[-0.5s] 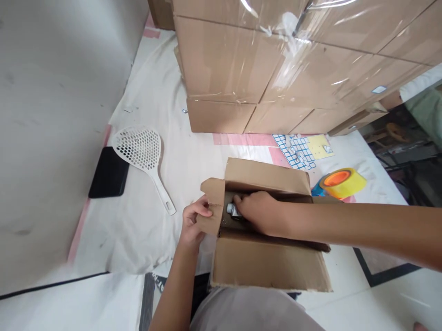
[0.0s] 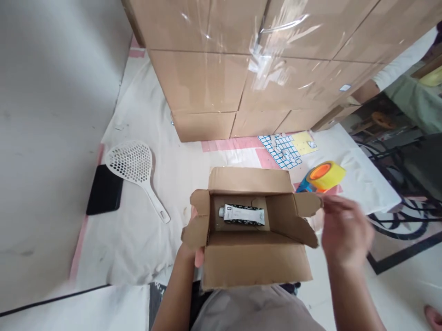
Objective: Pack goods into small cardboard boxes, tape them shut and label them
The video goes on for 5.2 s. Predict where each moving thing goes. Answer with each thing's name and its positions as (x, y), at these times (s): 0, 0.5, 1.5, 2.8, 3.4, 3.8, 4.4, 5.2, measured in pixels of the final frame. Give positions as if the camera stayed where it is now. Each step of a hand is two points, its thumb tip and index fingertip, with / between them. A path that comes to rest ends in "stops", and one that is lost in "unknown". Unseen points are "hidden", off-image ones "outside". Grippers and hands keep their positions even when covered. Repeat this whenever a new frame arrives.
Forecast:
small cardboard box with glossy taped flaps: (251, 226) (250, 228) (243, 210) (245, 213) (247, 211) (244, 213) (244, 215) (240, 210)
right hand: (341, 213)/(326, 197) (307, 228)/(278, 215) (308, 231)/(299, 199) (302, 224)/(291, 205) (304, 210)/(283, 200) (306, 212)/(286, 203) (303, 212)/(286, 201) (319, 208)/(318, 198)

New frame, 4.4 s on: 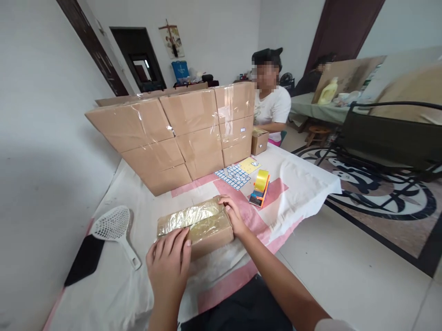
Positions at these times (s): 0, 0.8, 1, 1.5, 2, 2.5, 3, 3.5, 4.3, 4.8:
small cardboard box with glossy taped flaps: (195, 228) (194, 227) (193, 225) (193, 224) (195, 219) (187, 222) stops
tape dispenser with yellow roll: (260, 188) (260, 188) (260, 188) (259, 188) (247, 201) (250, 195) (248, 198) (242, 198) (256, 195) (254, 196)
left hand: (187, 241)/(188, 228) (189, 242)/(185, 228) (195, 242)/(186, 227) (198, 239)/(185, 224) (198, 224)/(190, 215) (239, 215)/(240, 202) (242, 227)/(239, 209) (233, 221)/(227, 210) (236, 218)/(235, 231) (229, 220)/(231, 225)
right hand: (226, 205)/(219, 204) (242, 200)/(241, 194) (262, 183)/(271, 178) (254, 185)/(258, 184) (256, 196)/(252, 194) (250, 192)/(250, 186) (244, 191)/(247, 188) (236, 193)/(240, 190) (244, 193)/(252, 188) (243, 194)/(251, 188)

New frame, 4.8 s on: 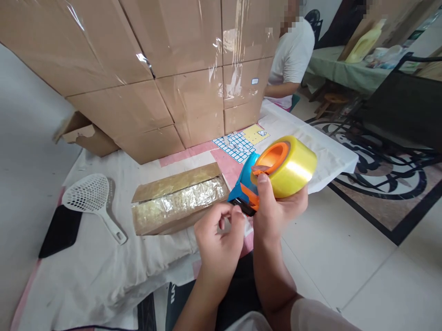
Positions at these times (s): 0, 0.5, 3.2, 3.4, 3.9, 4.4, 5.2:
tape dispenser with yellow roll: (275, 176) (257, 177) (274, 156) stops
strip of clear tape: hidden (251, 205) (210, 248) (219, 250) (218, 237) (203, 183) (209, 178)
left hand: (236, 206)/(237, 212) (252, 213)/(255, 226) (186, 240)/(193, 249) (193, 242)/(199, 244) (220, 261)/(208, 236) (214, 218)/(203, 190) (221, 218)/(214, 198)

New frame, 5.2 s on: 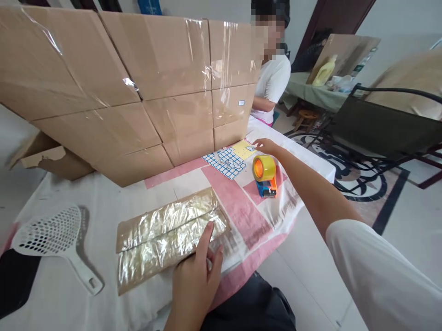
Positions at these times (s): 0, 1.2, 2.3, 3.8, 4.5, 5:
small cardboard box with glossy taped flaps: (171, 239) (168, 237) (153, 238) (138, 240) (141, 238) (139, 236)
small white label sticker: (250, 148) (251, 148) (210, 217) (201, 217) stops
left hand: (218, 247)/(209, 224) (220, 244)/(207, 223) (200, 250)/(190, 231) (115, 267)/(100, 246) (118, 263)/(107, 248) (121, 266)/(105, 248)
right hand: (256, 148)/(253, 145) (253, 149)/(252, 147) (215, 214)/(208, 206) (206, 238)/(199, 217) (211, 228)/(201, 219) (207, 248)/(198, 226)

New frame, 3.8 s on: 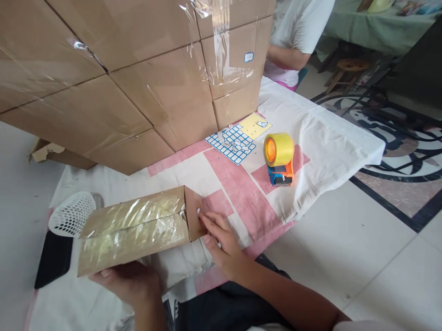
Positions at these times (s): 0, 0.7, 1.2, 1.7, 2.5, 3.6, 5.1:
small cardboard box with glossy taped flaps: (142, 230) (144, 228) (142, 226) (249, 129) (314, 111) (283, 82) (284, 81)
small white label sticker: (199, 212) (200, 217) (200, 214) hidden hidden (289, 90) (289, 90)
small open cardboard box: (59, 154) (59, 154) (59, 154) (59, 154) (59, 154) (59, 154) (59, 139)
left hand: (113, 262)/(97, 242) (118, 256)/(106, 243) (120, 259)/(104, 243) (217, 141)/(208, 115) (271, 127)/(271, 114) (199, 185)/(201, 177) (72, 148)/(65, 144)
right hand: (202, 238)/(196, 213) (207, 227)/(199, 213) (203, 249)/(196, 222) (332, 192)/(314, 177) (312, 147)/(313, 134) (296, 89)/(305, 84) unknown

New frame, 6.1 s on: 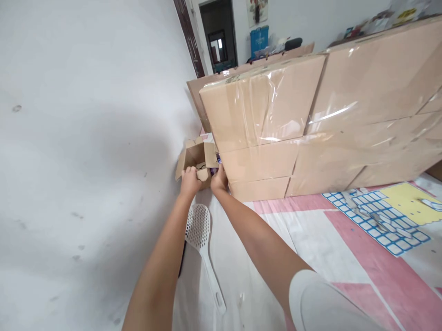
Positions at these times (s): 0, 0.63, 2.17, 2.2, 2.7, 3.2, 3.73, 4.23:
small open cardboard box: (198, 163) (162, 246) (296, 303) (300, 305) outside outside outside outside
purple tissue pack: (216, 165) hidden outside outside outside (295, 312) (307, 309) (323, 313)
left hand: (195, 179)/(199, 174) (178, 282)/(177, 282) (243, 292)/(236, 281) (246, 292)/(240, 282) (258, 328)/(260, 320) (258, 329)/(266, 324) (262, 323)/(267, 322) (275, 330)/(277, 324)

